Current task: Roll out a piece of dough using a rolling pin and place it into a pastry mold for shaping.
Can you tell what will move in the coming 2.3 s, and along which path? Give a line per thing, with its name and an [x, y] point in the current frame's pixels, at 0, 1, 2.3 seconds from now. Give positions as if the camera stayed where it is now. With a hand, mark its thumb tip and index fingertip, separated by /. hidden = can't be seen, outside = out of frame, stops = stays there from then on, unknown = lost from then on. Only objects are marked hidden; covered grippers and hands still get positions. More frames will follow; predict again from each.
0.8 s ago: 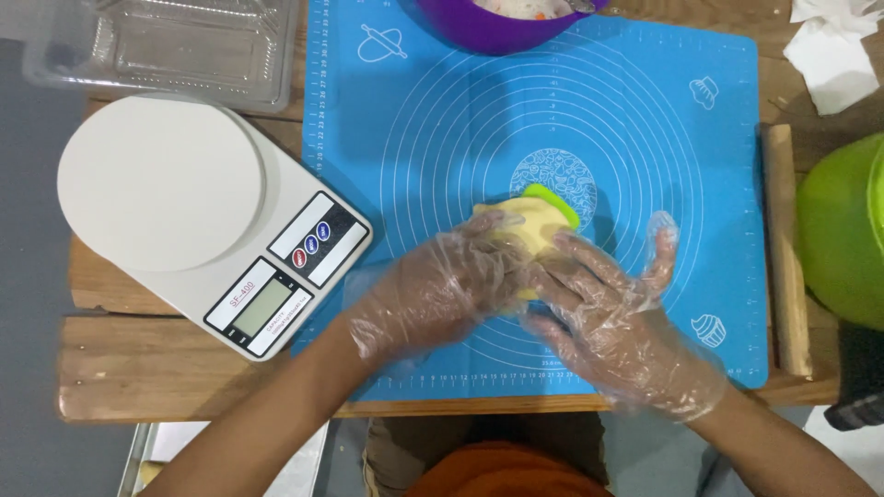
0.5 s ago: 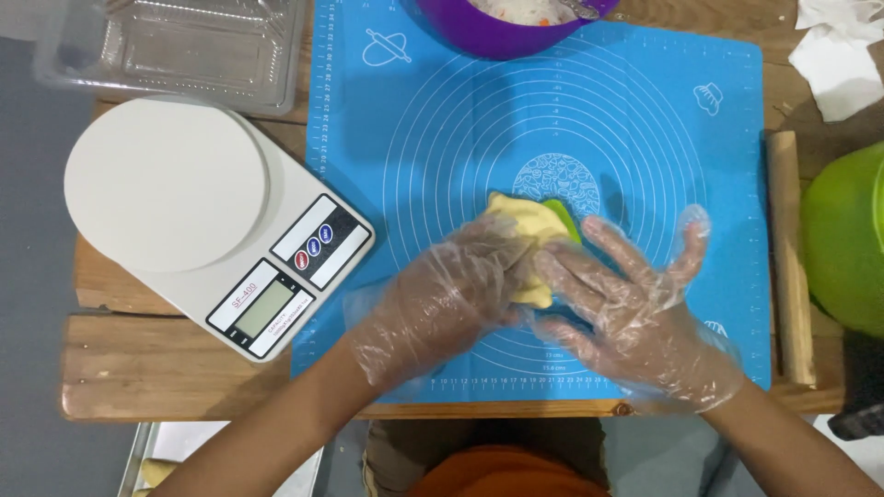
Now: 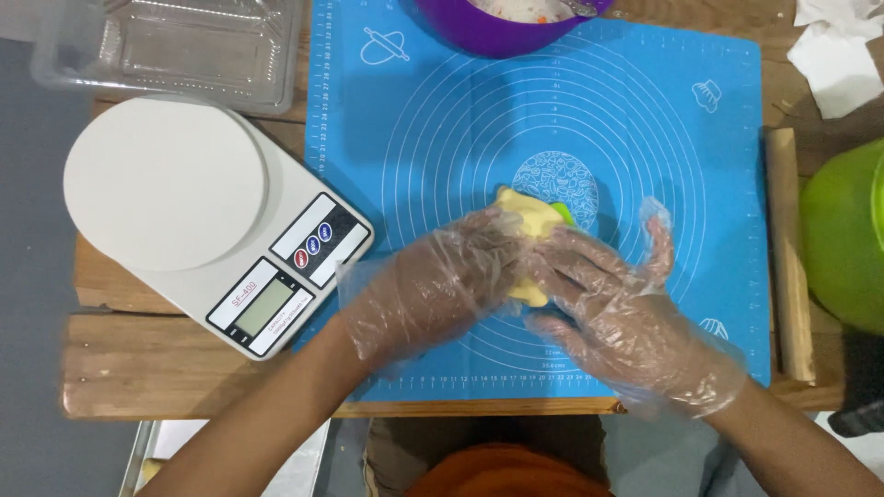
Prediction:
green plastic pastry mold: [548, 232] [527, 244] [547, 263]
left hand: [511, 270]/[534, 247] [517, 297]/[535, 248] [512, 211]/[498, 199]
right hand: [534, 317]/[530, 252] [540, 296]/[526, 252] [556, 325]/[549, 256]

